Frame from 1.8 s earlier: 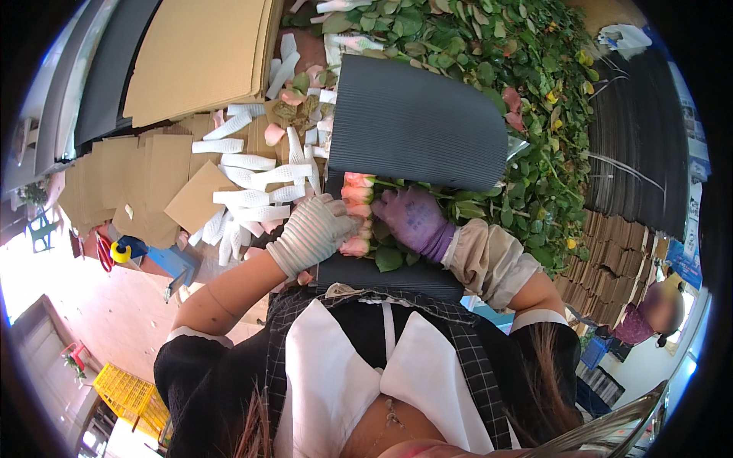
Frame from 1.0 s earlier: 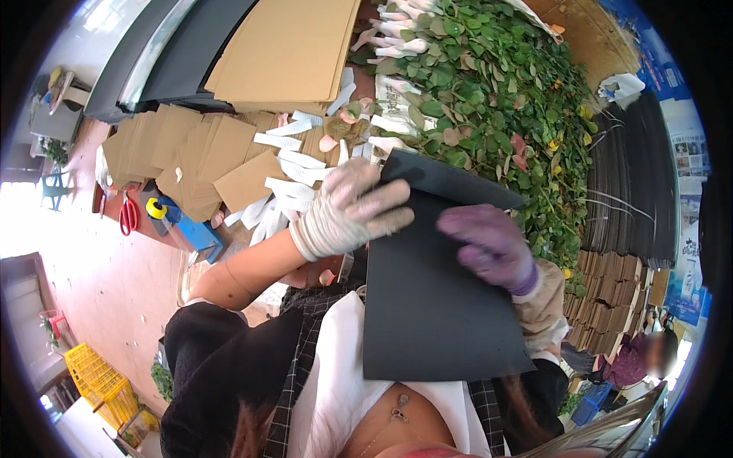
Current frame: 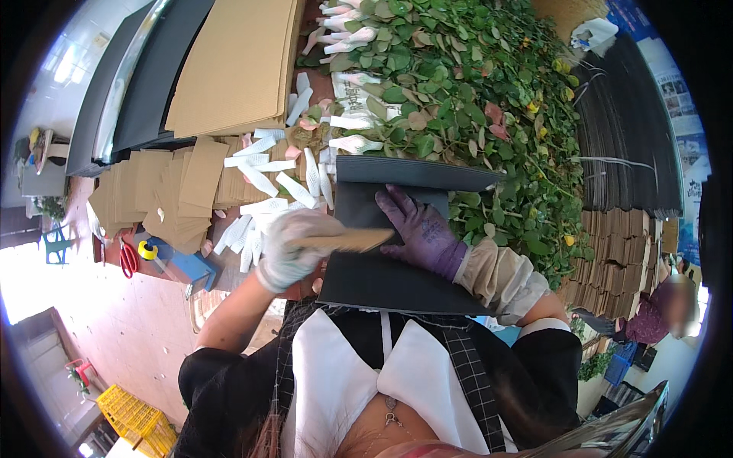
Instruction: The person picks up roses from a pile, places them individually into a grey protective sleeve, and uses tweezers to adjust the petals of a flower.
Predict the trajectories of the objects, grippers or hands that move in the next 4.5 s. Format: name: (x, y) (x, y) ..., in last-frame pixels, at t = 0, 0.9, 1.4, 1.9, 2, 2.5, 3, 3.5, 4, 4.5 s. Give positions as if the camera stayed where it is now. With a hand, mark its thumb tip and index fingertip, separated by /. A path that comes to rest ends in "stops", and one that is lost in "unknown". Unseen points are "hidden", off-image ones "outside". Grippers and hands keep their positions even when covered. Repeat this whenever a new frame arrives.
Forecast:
dark grey corrugated wrapping sheet: (395, 223) (403, 216) (403, 216) (404, 210) (406, 201) (410, 214) stops
small brown cardboard piece: (341, 240) (372, 220) (377, 211) stops
pink rose with leafy stem: hidden hidden hidden hidden hidden (389, 24) (420, 35) (602, 150) (659, 215) (585, 189)
left hand: (326, 239)/(323, 228) (353, 232)/(344, 228) (372, 245)/(387, 197) (367, 230)/(402, 192) (365, 227)/(400, 194) (384, 236)/(402, 219) (386, 238)/(380, 211) (364, 239)/(384, 212) (360, 247)/(383, 207) (360, 251)/(387, 209)
right hand: (387, 241)/(383, 198) (384, 257)/(375, 215) (385, 244)/(378, 208) (384, 275)/(388, 260) (382, 277)/(383, 261) (422, 18)/(417, 15) (436, 33)/(435, 25) (612, 149)/(611, 135) (647, 215)/(659, 208) (572, 184)/(586, 172)

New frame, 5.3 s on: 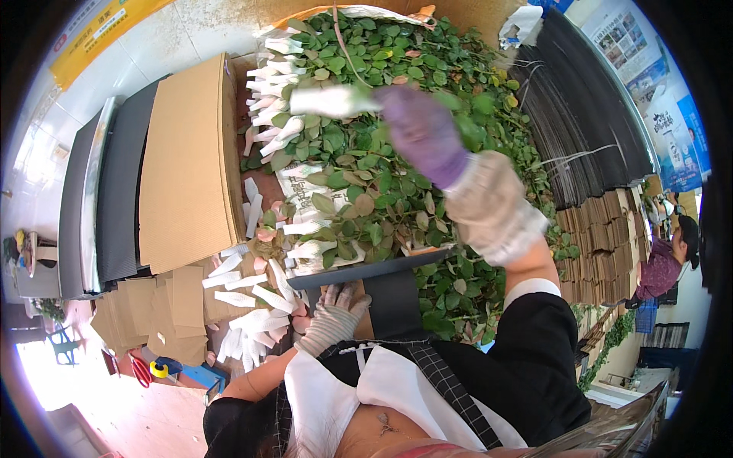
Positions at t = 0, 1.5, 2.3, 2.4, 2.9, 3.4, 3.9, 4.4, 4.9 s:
pink rose with leafy stem: hidden (509, 286) (382, 333) (372, 337) (370, 340) (367, 337) (382, 335) stops
pink rose with leafy stem: hidden hidden (331, 225) (331, 225) (331, 225) (331, 225) (331, 225) (345, 222) (374, 165)
white foam net sleeve: hidden (497, 306) (349, 338) (343, 341) (343, 345) hidden hidden hidden hidden
left hand: (358, 317)/(367, 300) (348, 331)/(361, 292) (348, 312)/(347, 303) (349, 319)/(347, 309) (328, 356)/(323, 343) (345, 335)/(345, 326) (350, 344)/(346, 336) (344, 343)/(343, 336) (350, 346)/(348, 334)
right hand: (394, 114)/(379, 98) (508, 281)/(506, 276) (389, 341)/(388, 332) (377, 343)/(380, 335) (381, 345)/(381, 337) (379, 338)/(379, 332) (395, 238)/(385, 230) (359, 224)/(352, 216) (400, 169)/(385, 151)

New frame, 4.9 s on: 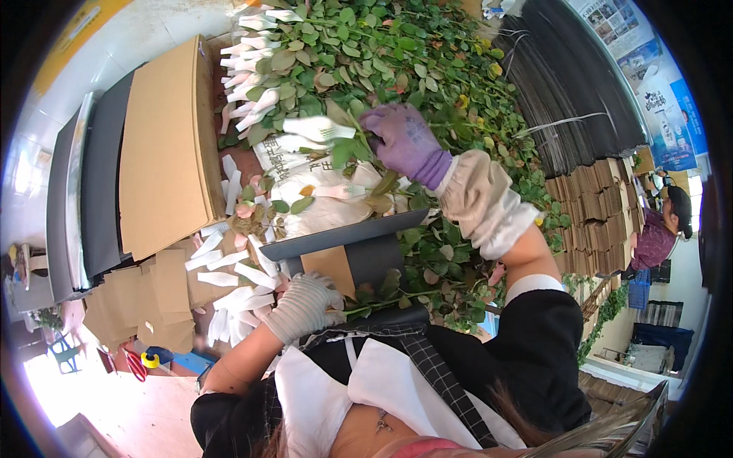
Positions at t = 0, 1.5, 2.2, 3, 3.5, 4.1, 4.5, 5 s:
pink rose with leafy stem: hidden (328, 142) (464, 30) (510, 242) (512, 244) (521, 249) (558, 260) (419, 294)
white foam net sleeve: hidden (302, 143) outside (520, 257) (522, 260) (536, 266) (574, 255) (372, 288)
left hand: (338, 321)/(335, 309) (335, 310)/(337, 306) (338, 311)/(328, 304) (335, 316)/(337, 312) (331, 312)/(330, 312) (333, 316)/(332, 312) (394, 322)/(374, 241) (374, 290)/(394, 247)
right hand: (378, 134)/(361, 116) (341, 141)/(333, 136) (463, 48)/(468, 23) (517, 265)/(512, 211) (513, 247)/(521, 214) (516, 254)/(526, 222) (550, 262)/(580, 250) (379, 355)/(366, 343)

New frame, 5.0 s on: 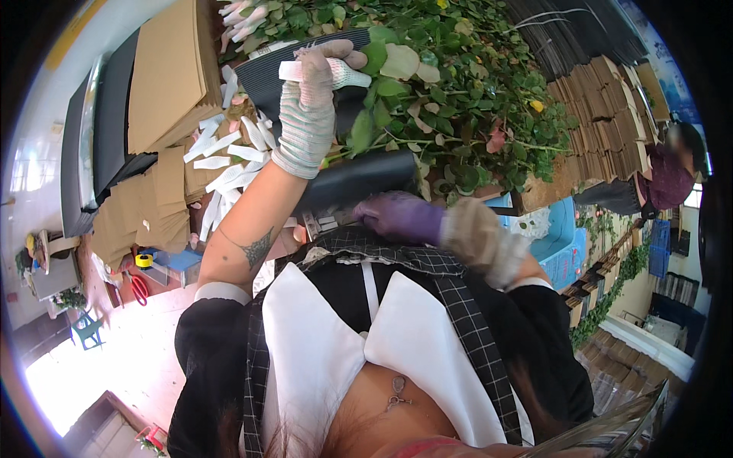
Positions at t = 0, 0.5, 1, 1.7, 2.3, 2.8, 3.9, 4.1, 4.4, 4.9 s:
pink rose with leafy stem: (378, 82) (396, 90) (397, 97) (418, 89) (420, 89) (417, 101) (445, 111) (442, 115) (446, 116) (432, 122)
white foam net sleeve: (326, 73) (350, 80) (352, 89) (398, 99) (383, 99) hidden hidden hidden hidden hidden
long metal tweezers: hidden hidden hidden hidden (454, 129) (561, 127) (578, 168) (577, 162) (563, 164) (551, 172)
left hand: (317, 50)/(351, 49) (346, 63)/(369, 57) (355, 73)/(371, 62) (412, 88)/(427, 78) (418, 111)/(416, 71) (413, 127)/(414, 94) (428, 130)/(447, 98) (420, 132)/(445, 101) (418, 132)/(449, 104) (404, 132)/(419, 106)
right hand: (369, 222)/(355, 210) (334, 192)/(333, 178) (341, 204)/(341, 194) (401, 125)/(403, 88) (421, 111)/(429, 79) (561, 125)/(552, 100) (558, 183)/(580, 153) (557, 173)/(569, 142) (518, 168)/(552, 144) (518, 180)/(553, 170)

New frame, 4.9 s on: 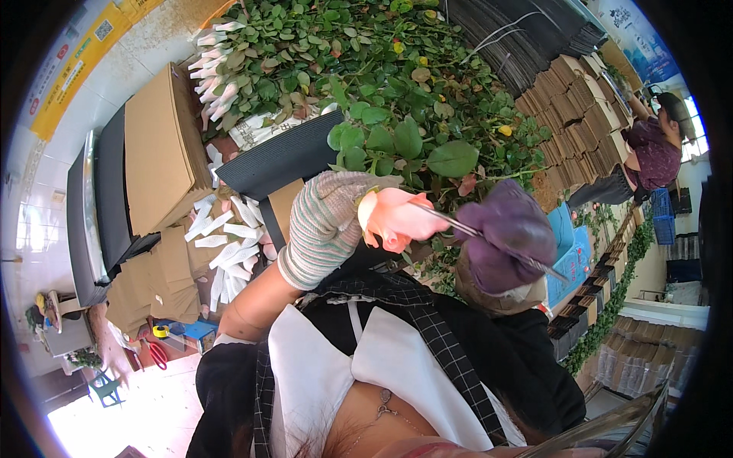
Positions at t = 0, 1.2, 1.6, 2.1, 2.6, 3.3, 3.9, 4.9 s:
long metal tweezers: (487, 238) (489, 268) (495, 267) (493, 257) (464, 240) (480, 298) (496, 193) (479, 278)
left hand: (365, 211)/(372, 187) (375, 218)/(379, 185) (371, 217)/(364, 187) (363, 199)/(366, 182) (372, 210)/(374, 184) (380, 209)/(377, 178) (375, 200)/(380, 179) (387, 212)/(387, 185)
right hand: (457, 252)/(486, 239) (443, 281)/(487, 265) (460, 278)/(494, 261) (461, 264)/(486, 243) (423, 234)/(450, 219) (448, 321)/(488, 306) (455, 217)/(477, 199) (436, 270)/(467, 266)

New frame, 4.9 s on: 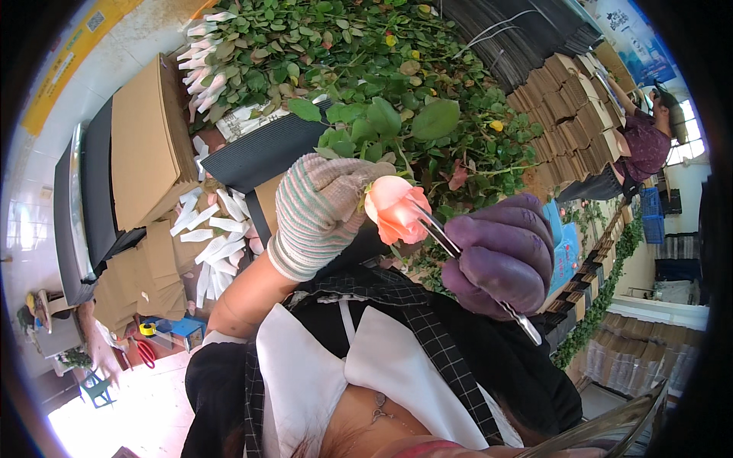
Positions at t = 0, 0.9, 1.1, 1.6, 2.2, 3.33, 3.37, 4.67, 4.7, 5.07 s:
pink rose with leafy stem: (389, 187) (292, 171) (283, 186) (395, 28) (309, 211) (311, 213) (312, 214) hidden hidden (325, 226)
pink rose with leafy stem: hidden hidden hidden hidden hidden hidden hidden (238, 40) (235, 42) (332, 50)
left hand: (376, 205)/(377, 177) (304, 178)/(292, 153) (289, 198)/(275, 179) (238, 228)/(227, 205) (292, 245)/(310, 231) (292, 246)/(295, 221) (294, 246)/(297, 220) (299, 261)/(311, 252) (299, 259)/(312, 250) (297, 250)/(303, 229)
right hand: (429, 264)/(464, 260) (350, 268)/(342, 259) (343, 268)/(331, 257) (321, 154)/(294, 137) (326, 208)/(308, 205) (333, 244)/(324, 231) (338, 238)/(329, 229) (245, 39)/(245, 41) (249, 37)/(246, 38) (328, 53)/(321, 32)

